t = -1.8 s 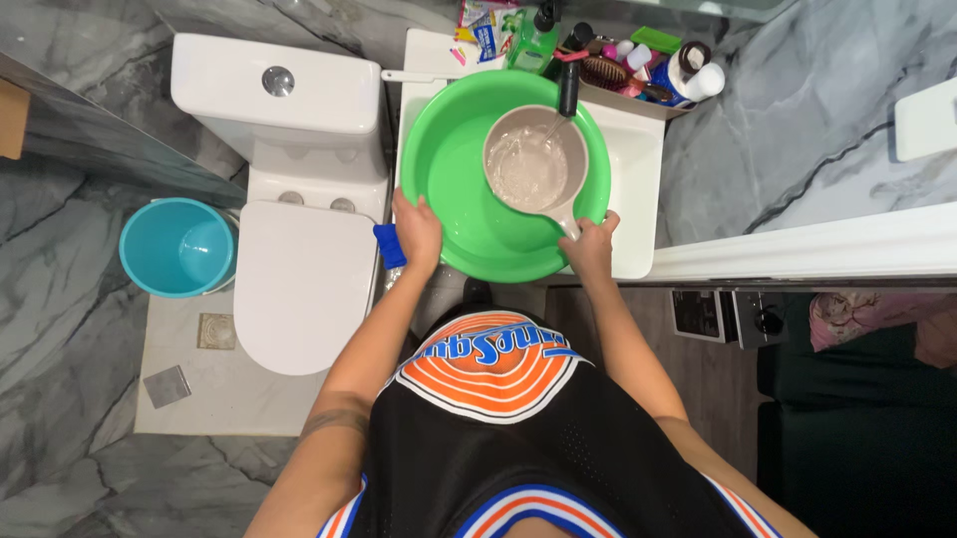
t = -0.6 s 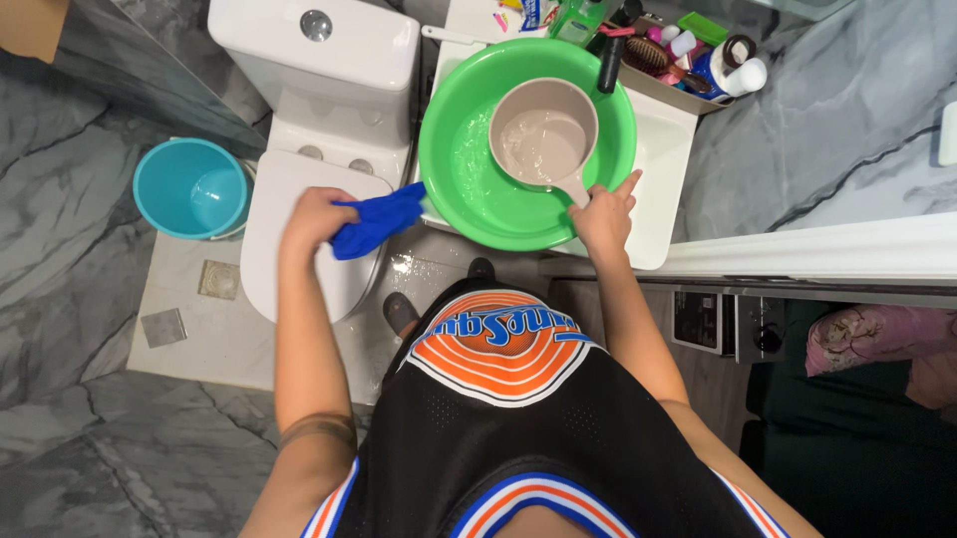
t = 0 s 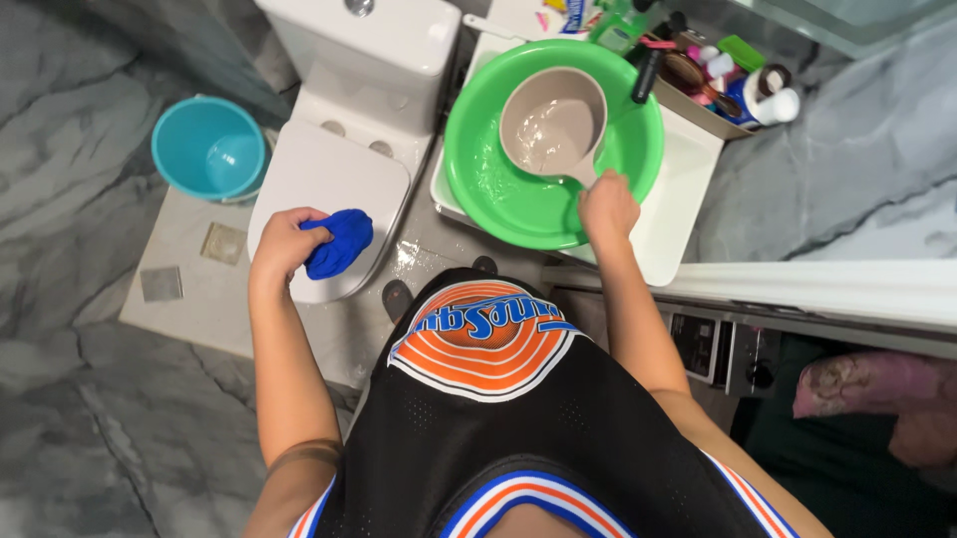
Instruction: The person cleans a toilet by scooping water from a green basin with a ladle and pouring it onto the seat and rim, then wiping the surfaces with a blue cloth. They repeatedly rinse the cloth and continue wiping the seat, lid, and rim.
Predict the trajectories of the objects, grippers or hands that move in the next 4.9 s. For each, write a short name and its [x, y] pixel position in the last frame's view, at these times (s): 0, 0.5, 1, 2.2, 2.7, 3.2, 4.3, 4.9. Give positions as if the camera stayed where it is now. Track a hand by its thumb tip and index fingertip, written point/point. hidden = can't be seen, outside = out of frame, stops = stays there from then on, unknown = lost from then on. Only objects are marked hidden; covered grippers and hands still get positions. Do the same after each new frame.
beige plastic ladle: [553, 123] [498, 112] [374, 132] [507, 136] [509, 156] [522, 156] [546, 156] [548, 150]
blue cloth: [338, 242] [311, 259] [314, 269] [333, 386] [346, 390] [350, 405] [357, 423] [357, 422]
left hand: [327, 236]/[330, 225] [306, 251]/[292, 232] [302, 262]/[297, 250] [327, 352]/[322, 353] [334, 373]/[332, 373] [336, 389]/[332, 389] [348, 408]/[352, 404] [357, 410]/[361, 409]
right hand: [580, 193]/[603, 184] [529, 181]/[541, 190] [427, 211]/[440, 193] [549, 215]/[568, 190] [554, 227]/[566, 193] [564, 221]/[578, 188] [598, 232]/[603, 210] [602, 233]/[604, 204]

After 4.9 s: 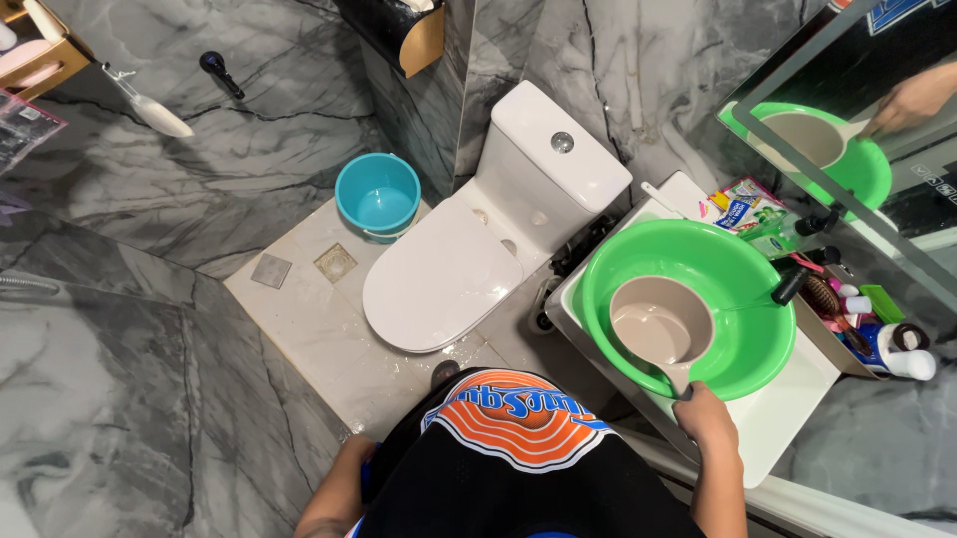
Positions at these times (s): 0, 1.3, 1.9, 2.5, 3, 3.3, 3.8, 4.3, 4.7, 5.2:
beige plastic ladle: [661, 321] [662, 319] [661, 319] [663, 317] [661, 317] [663, 314] [655, 295] stops
blue cloth: [366, 475] hidden hidden hidden hidden hidden [380, 406] [439, 291] [464, 284] [462, 289]
left hand: [376, 463]/[378, 464] [392, 460]/[384, 464] [390, 456]/[383, 461] [388, 457]/[382, 461] [386, 453]/[381, 457] [387, 450]/[383, 453] [388, 383]/[382, 384] [442, 303]/[453, 256] [457, 276]/[465, 262] [457, 276]/[448, 273]
right hand: [685, 412]/[692, 389] [676, 410]/[689, 380] [668, 408]/[689, 381] [670, 406]/[690, 381] [670, 406]/[688, 380] [669, 405]/[688, 381] [611, 358]/[640, 323] [479, 310]/[460, 252] [467, 301]/[462, 254] [468, 279]/[472, 265]

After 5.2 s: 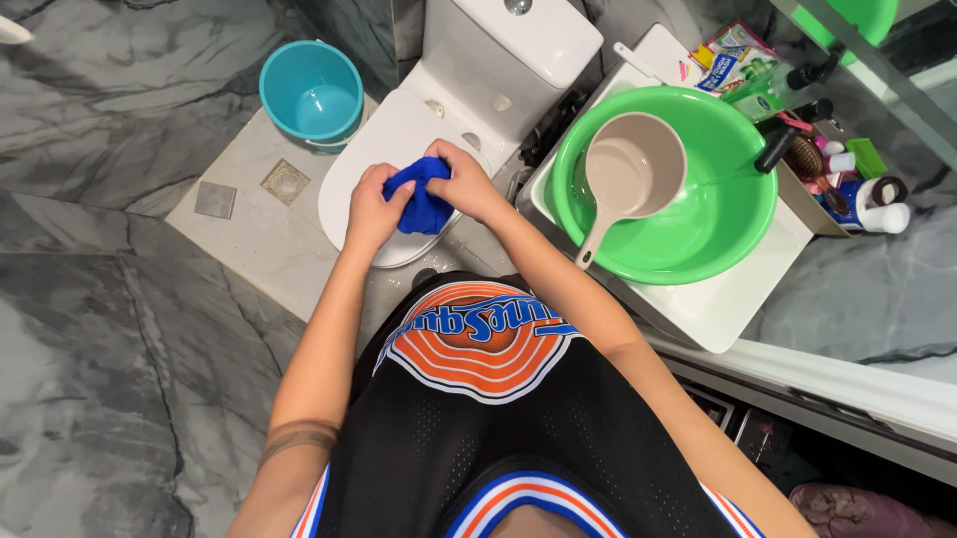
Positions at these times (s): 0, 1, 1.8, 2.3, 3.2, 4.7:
beige plastic ladle: [636, 166] [671, 166] [618, 191] [547, 105] outside [472, 85]
blue cloth: [420, 197] [436, 183] [431, 216] [495, 165] [499, 52] [440, 163]
left hand: [412, 184]/[402, 182] [430, 171]/[427, 168] [431, 192]/[426, 191] [496, 105]/[482, 108] [491, 45]/[500, 39] [442, 112]/[439, 114]
right hand: [426, 185]/[427, 168] [646, 212]/[644, 213] [619, 237]/[621, 243] [552, 173]/[561, 169] [573, 98]/[589, 78] [486, 168]/[498, 160]

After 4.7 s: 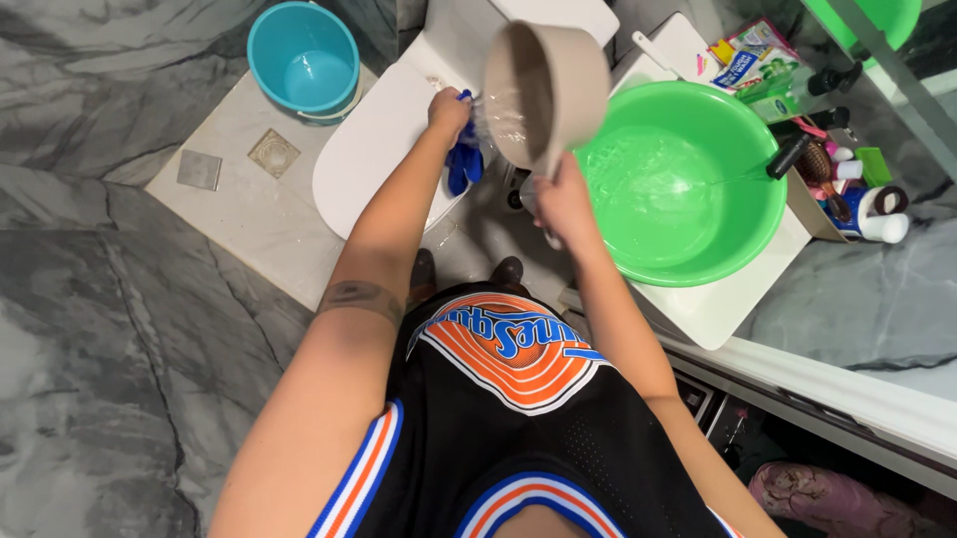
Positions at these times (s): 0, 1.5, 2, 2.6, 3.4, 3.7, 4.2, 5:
beige plastic ladle: [544, 96] [637, 182] [627, 149] [518, 24] [697, 176] [648, 167] [648, 158] outside
blue cloth: [465, 154] [419, 155] [445, 151] [479, 96] [418, 155] [383, 202] [354, 221] [380, 201]
left hand: [471, 99]/[466, 101] [416, 129]/[407, 102] [447, 120]/[444, 129] [480, 73]/[495, 37] [422, 142]/[425, 148] [389, 197]/[390, 193] [354, 217]/[358, 206] [377, 203]/[380, 201]
right hand: [538, 176]/[548, 167] [621, 240]/[622, 238] [620, 234]/[617, 224] [526, 117]/[540, 61] [660, 227]/[660, 234] [615, 215]/[616, 226] [646, 245]/[630, 239] outside

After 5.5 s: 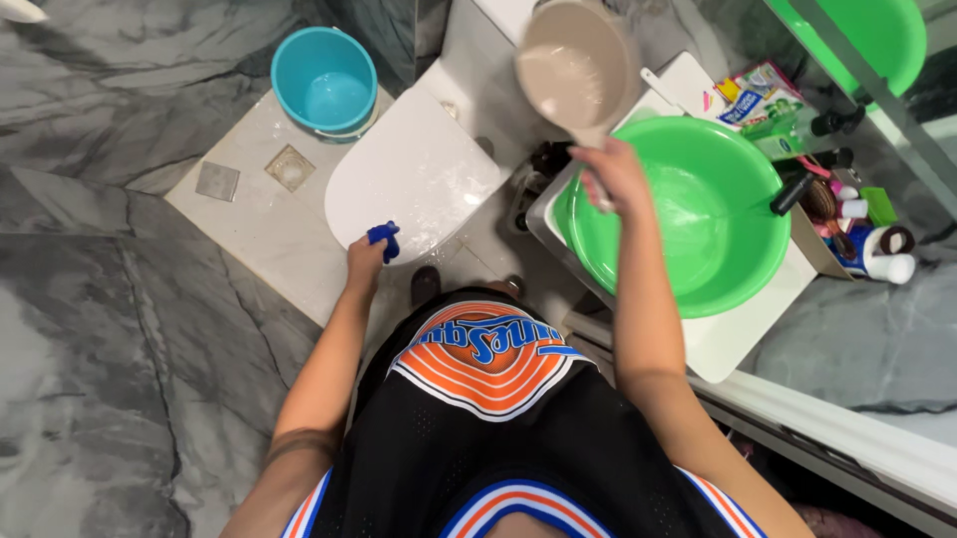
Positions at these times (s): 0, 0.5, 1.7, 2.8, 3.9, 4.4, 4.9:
beige plastic ladle: [577, 67] [671, 200] [402, 127] [598, 206] stops
blue cloth: [386, 239] [380, 236] [414, 168] [401, 146] [329, 122] [348, 122] [368, 122]
left hand: [387, 238]/[393, 231] [380, 238]/[381, 234] [409, 142]/[406, 147] [398, 135]/[403, 134] [363, 171]/[360, 164] [275, 315]/[262, 306] [265, 325]/[241, 330]
right hand: [580, 155]/[581, 153] [653, 255]/[661, 250] [468, 220]/[470, 196] [463, 158]/[444, 89] [323, 45]/[327, 51] unknown

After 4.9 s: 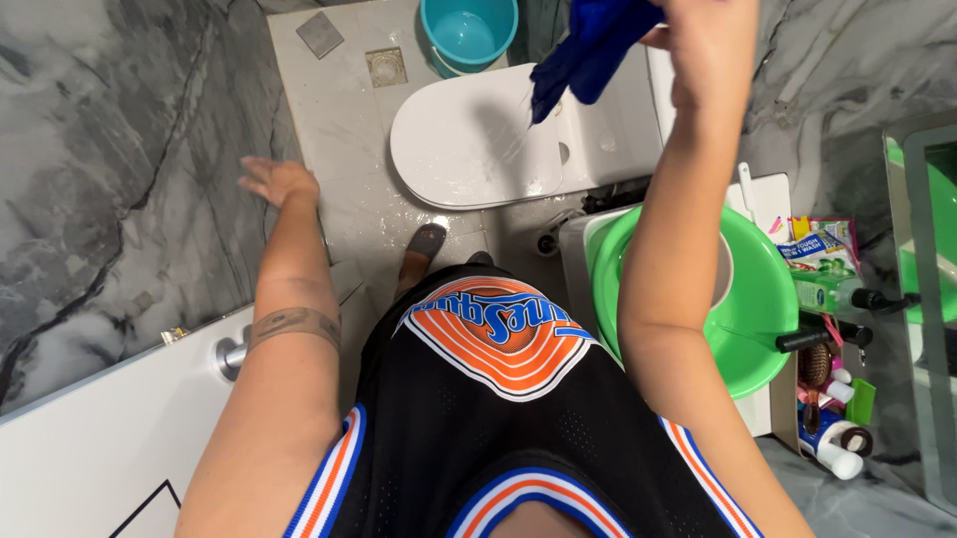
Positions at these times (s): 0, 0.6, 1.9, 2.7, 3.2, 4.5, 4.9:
blue cloth: [591, 51] [505, 115] [457, 143] [469, 152] [430, 119] [545, 123] [415, 150]
left hand: [313, 179]/[289, 169] [315, 135]/[301, 148] [253, 117]/[205, 61] [432, 193]/[422, 191] [421, 192]/[416, 191] [446, 212]/[430, 179] [416, 198]/[402, 168]
right hand: outside [516, 96]/[523, 89] [345, 203]/[354, 182] [454, 166]/[481, 143] [422, 147]/[420, 129] [527, 137]/[539, 122] [408, 194]/[405, 181]

